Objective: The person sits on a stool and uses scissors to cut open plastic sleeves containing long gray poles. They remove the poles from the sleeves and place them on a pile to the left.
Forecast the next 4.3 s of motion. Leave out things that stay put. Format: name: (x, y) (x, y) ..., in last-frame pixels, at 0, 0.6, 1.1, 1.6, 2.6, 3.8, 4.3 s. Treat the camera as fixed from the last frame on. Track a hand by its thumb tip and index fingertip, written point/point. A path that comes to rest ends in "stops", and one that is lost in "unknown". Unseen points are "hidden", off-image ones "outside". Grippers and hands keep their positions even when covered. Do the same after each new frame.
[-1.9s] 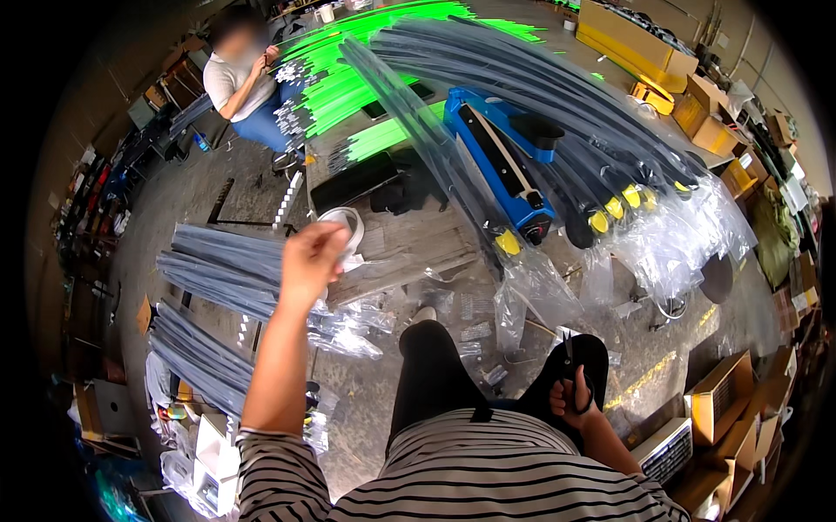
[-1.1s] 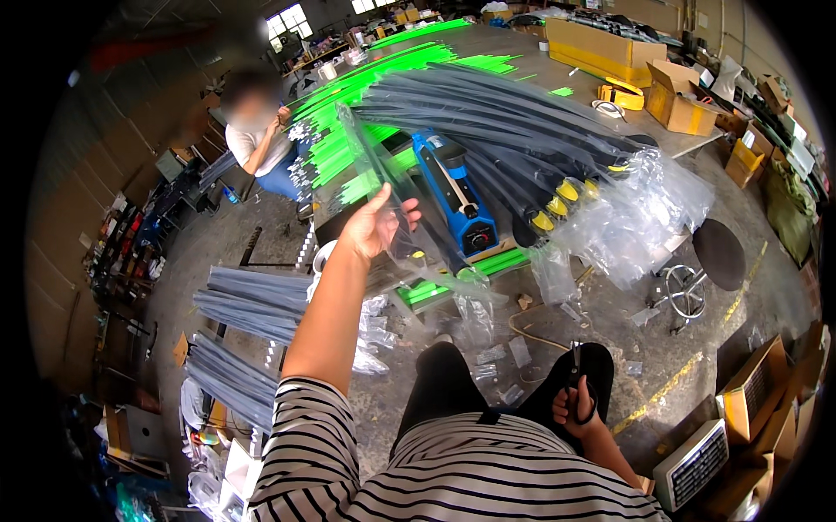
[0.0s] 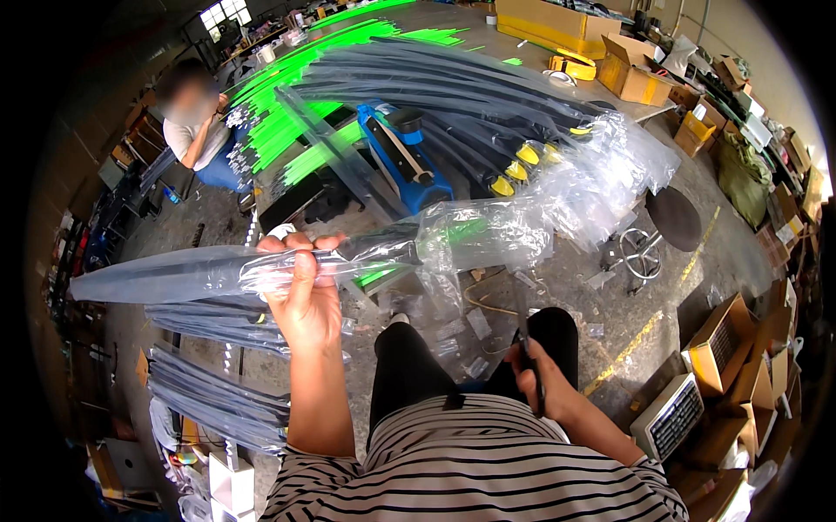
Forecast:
black-handled scissors: (526, 342) (501, 330) (502, 333) (506, 327) (509, 319) (525, 341) (536, 345)
sleeved gray pole with yellow tip: (261, 271) (280, 290) (283, 294) (290, 296) (289, 304) (205, 379) hidden
left hand: (305, 257)/(281, 243) (322, 279)/(293, 265) (326, 284)/(297, 267) (328, 292)/(301, 269) (331, 300)/(305, 282) (236, 332)/(230, 331) (376, 191)/(374, 198)
right hand: (516, 375)/(515, 361) (499, 360)/(494, 350) (485, 356)/(497, 359) (487, 357)/(504, 351) (498, 340)/(505, 347) (533, 332)/(525, 361) (542, 337)/(534, 364)

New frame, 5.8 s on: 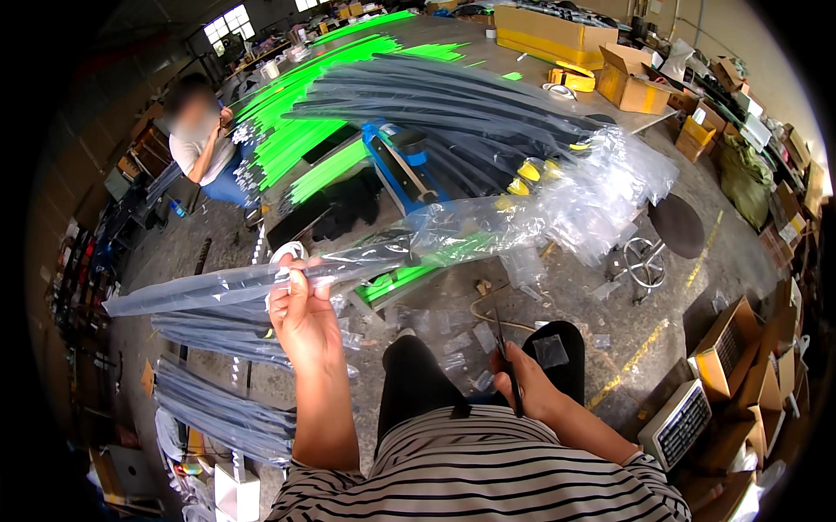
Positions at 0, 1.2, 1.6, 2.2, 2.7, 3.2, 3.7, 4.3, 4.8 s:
black-handled scissors: (504, 358) (502, 333) (503, 331) (508, 326) (510, 326) (508, 324) (478, 326) (518, 348) hidden
sleeved gray pole with black end: (268, 278) (287, 300) (287, 301) (291, 301) (293, 302) (295, 305) (282, 312) (229, 313) (161, 368)
left hand: (292, 273)/(289, 254) (314, 296)/(308, 275) (315, 299)/(310, 276) (321, 303)/(315, 279) (321, 305)/(315, 281) (324, 311)/(320, 286) (301, 317)/(307, 302) (292, 309)/(287, 310) (245, 362)/(244, 360)
right hand: (490, 379)/(497, 363) (484, 356)/(501, 349) (487, 353)/(505, 357) (494, 352)/(509, 352) (497, 352)/(510, 348) (489, 351)/(511, 350) (464, 342)/(481, 342) (519, 360)/(524, 386) (506, 340)/(512, 362)

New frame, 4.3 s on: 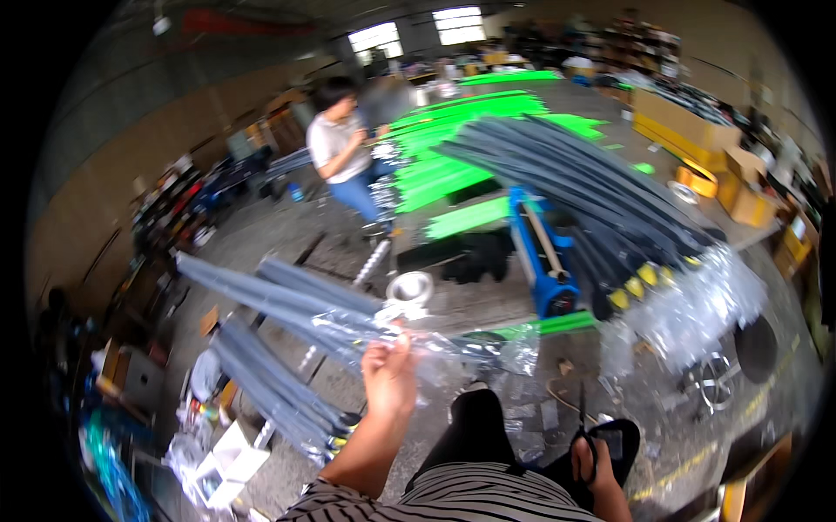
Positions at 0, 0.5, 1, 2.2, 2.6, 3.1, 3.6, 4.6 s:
black-handled scissors: (584, 428) hidden hidden hidden (561, 431) (570, 435) (561, 432) (563, 431)
sleeved gray pole with black end: (342, 322) (238, 339) (246, 383) (277, 398) (272, 390) stops
left hand: (403, 339)/(398, 339) (327, 366)/(327, 364) (315, 411)/(317, 416) (316, 417)/(303, 416) (414, 436)/(409, 424) (497, 449)/(492, 446) (496, 450)/(491, 448) (476, 434)/(482, 432)
right hand: (582, 439)/(576, 464) (570, 420)/(568, 441) (532, 394)/(532, 421) (571, 421)/(572, 445) (565, 420)/(560, 441) (576, 418)/(568, 438) (561, 417)/(557, 437) (561, 417)/(560, 429)

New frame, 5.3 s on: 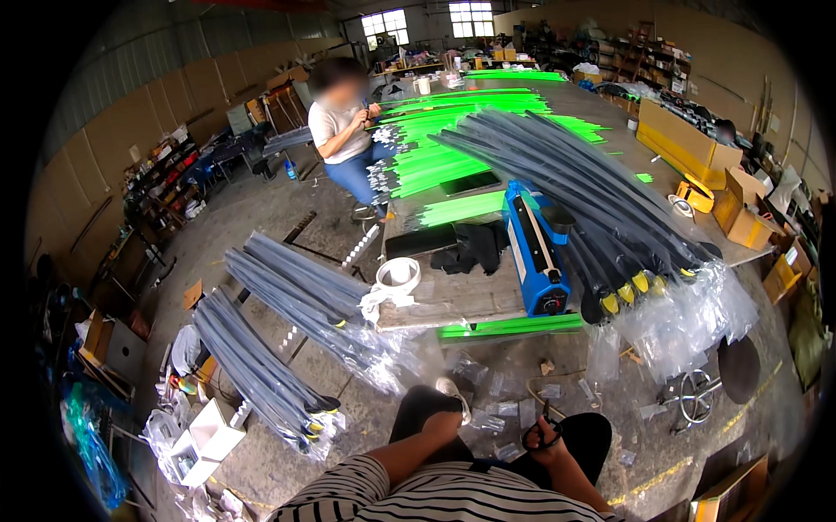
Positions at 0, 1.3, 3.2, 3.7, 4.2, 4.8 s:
left hand: (456, 426)/(457, 426) (451, 425)/(453, 424) outside unknown

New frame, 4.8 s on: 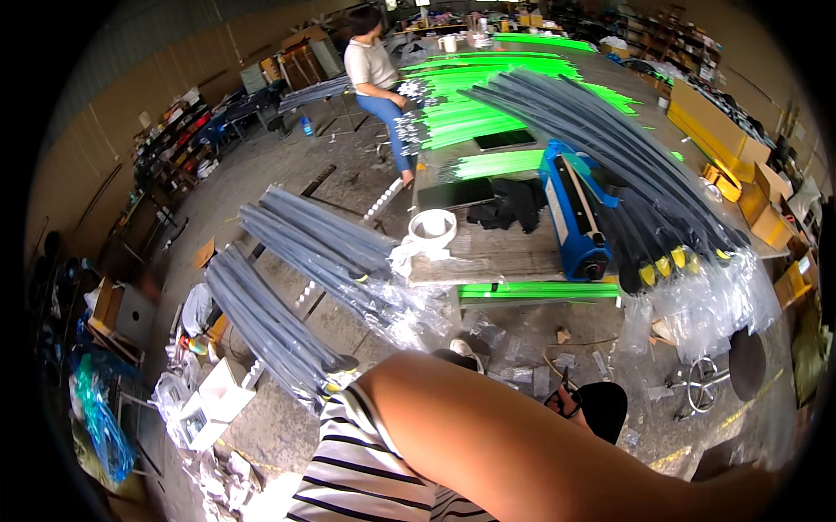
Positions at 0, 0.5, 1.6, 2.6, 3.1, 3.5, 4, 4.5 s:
black-handled scissors: (563, 395) (556, 400) (564, 399) (572, 383) (571, 385) (568, 376) (528, 282) (698, 219)
left hand: outside (493, 417)/(484, 407) (497, 449)/(494, 446) (469, 352)/(467, 350) (389, 301)/(389, 303) (345, 280)/(343, 276) (356, 280)/(356, 275) (410, 266)/(409, 263)
right hand: (562, 386)/(559, 399) (553, 388)/(550, 404) (567, 390)/(561, 405) (574, 367)/(567, 381) (569, 375)/(563, 392) (553, 390)/(565, 391) (531, 306)/(547, 305) (704, 250)/(717, 239)

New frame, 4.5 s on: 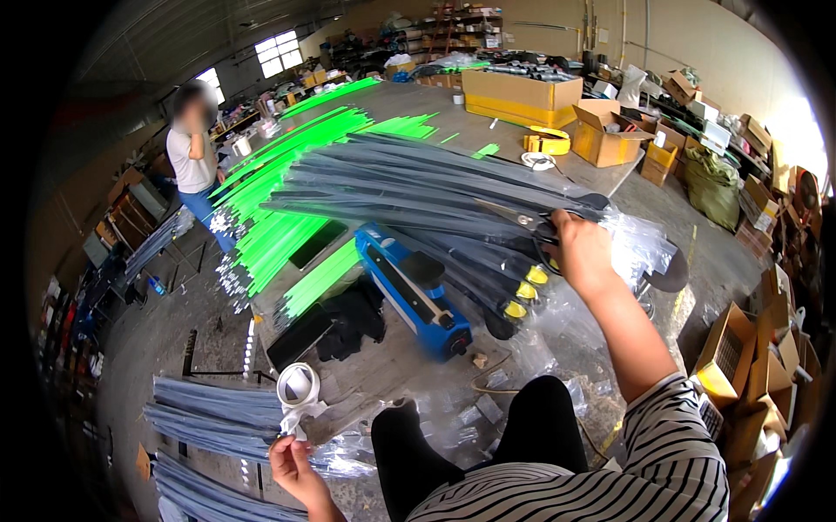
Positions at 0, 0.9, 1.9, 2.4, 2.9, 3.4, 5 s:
black-handled scissors: (533, 224) (609, 321) (599, 301) (536, 409) (509, 390) (508, 415) (513, 388)
sleeved gray pole with black end: (457, 176) (441, 244) (319, 431) (283, 418) (292, 432) (295, 431) (309, 444)
left hand: (296, 444)/(294, 440) (473, 218)/(505, 227) (300, 425)/(280, 400) (278, 412)/(262, 391) (292, 426)/(276, 408) (288, 428)/(273, 409) (302, 443)/(282, 424)
right hand: (554, 249)/(563, 231) (658, 316)/(670, 308) (550, 321)/(572, 321) (526, 429)/(532, 406) (490, 417)/(514, 389) (497, 434)/(503, 419) (499, 413)/(518, 404)

